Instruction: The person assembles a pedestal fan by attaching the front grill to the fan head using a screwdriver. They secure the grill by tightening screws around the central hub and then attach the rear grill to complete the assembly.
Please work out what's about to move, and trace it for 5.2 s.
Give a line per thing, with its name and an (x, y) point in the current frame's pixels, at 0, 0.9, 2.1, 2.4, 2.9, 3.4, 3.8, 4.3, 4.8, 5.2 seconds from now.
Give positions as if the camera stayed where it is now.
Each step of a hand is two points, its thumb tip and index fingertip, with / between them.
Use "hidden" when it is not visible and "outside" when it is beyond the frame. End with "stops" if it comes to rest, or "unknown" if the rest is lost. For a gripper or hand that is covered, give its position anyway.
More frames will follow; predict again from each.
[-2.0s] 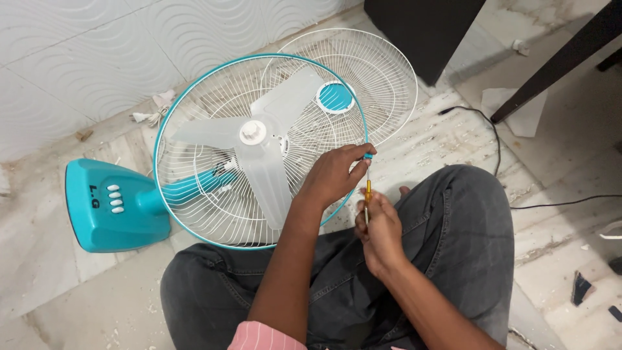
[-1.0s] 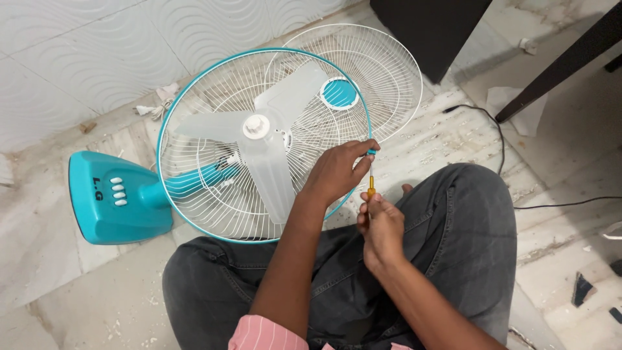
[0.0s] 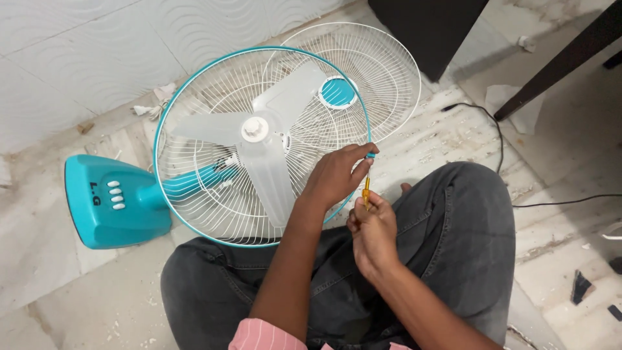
left hand: (372, 162)/(376, 151) (371, 162)/(375, 152) (370, 160)/(374, 149) (370, 161)/(374, 151) (370, 160)/(374, 150) (367, 158)/(372, 151) (365, 158)/(372, 149) (366, 157)/(373, 150) (364, 160)/(372, 152) (357, 165)/(373, 150)
right hand: (357, 198)/(360, 191) (371, 196)/(355, 196) (367, 192)/(358, 195) (367, 193)/(361, 190) (367, 192)/(356, 191) (366, 193)/(358, 192) (357, 191)/(360, 189) (369, 192)/(357, 190) (361, 191)/(360, 189) (367, 192)/(360, 185)

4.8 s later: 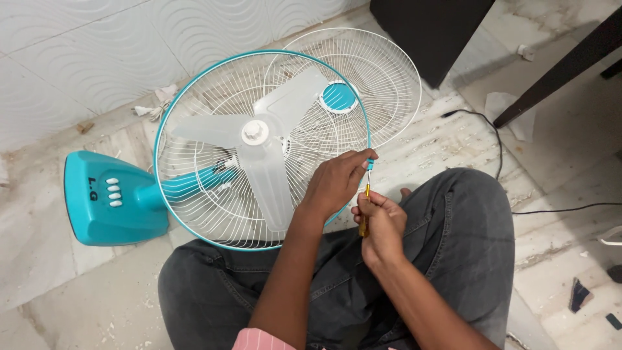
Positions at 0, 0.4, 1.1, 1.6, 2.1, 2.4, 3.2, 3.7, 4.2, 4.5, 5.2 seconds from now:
teal table fan with wire guard: (249, 156) (248, 154) (248, 155) (248, 156) (250, 155) (244, 152) (243, 161) (251, 165) (246, 166) (247, 172) (245, 176)
yellow-handled screwdriver: (366, 202) (368, 203) (366, 206) (365, 208) (367, 226) (407, 170) (362, 188) (338, 202) stops
left hand: (366, 165)/(374, 157) (359, 170)/(374, 155) (358, 168)/(373, 154) (357, 170)/(372, 155) (356, 165)/(373, 143) (281, 138)/(279, 132) (152, 190)/(143, 187) (162, 201)/(150, 194) (164, 204)/(169, 208) (167, 209)/(173, 216) (168, 216)/(161, 214)
right hand: (361, 196)/(360, 194) (367, 197)/(361, 189) (367, 195)/(361, 190) (364, 191)/(361, 190) (372, 205)/(362, 202) (400, 168)/(405, 160) (362, 170)/(368, 166) (372, 135)/(374, 140) (358, 124)/(361, 128) (357, 133)/(362, 134) (354, 143)/(363, 134)

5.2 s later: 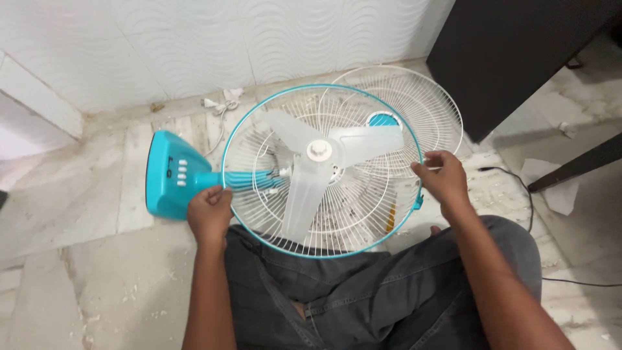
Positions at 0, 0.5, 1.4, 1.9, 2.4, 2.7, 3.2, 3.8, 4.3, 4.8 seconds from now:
left hand: (229, 190)/(221, 187) (283, 238)/(271, 233) (293, 241)/(287, 241) (293, 236)/(286, 238) (300, 238)/(289, 235) (296, 239)/(284, 235) (297, 237)/(288, 231) (295, 236)/(286, 230) (276, 235)/(265, 233) (235, 205)/(235, 205)
right hand: (413, 164)/(423, 158) (325, 262)/(322, 249) (327, 254)/(317, 248) (324, 247)/(319, 241) (346, 244)/(354, 221) (342, 244)/(349, 218) (364, 234)/(353, 224) (356, 237)/(354, 235) (359, 237)/(357, 232) (425, 170)/(420, 169)

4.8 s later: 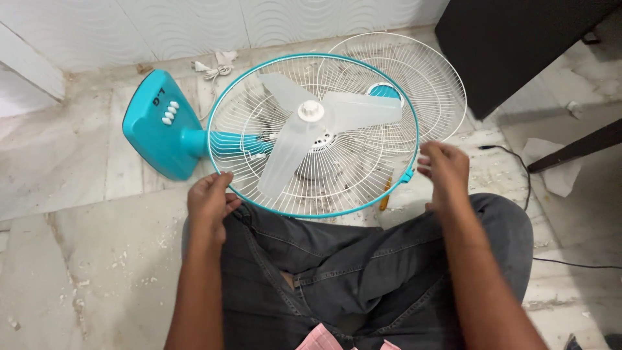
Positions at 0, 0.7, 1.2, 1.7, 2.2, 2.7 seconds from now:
left hand: (229, 177)/(229, 177) (219, 180)/(227, 191) (213, 157)/(219, 160) (215, 152)/(217, 156) (213, 149)/(217, 156) (214, 154)/(216, 158)
right hand: (427, 146)/(422, 146) (415, 137)/(418, 139) (416, 137)/(419, 138) (410, 140)/(425, 121) (236, 189)/(221, 167) (240, 197)/(233, 175)

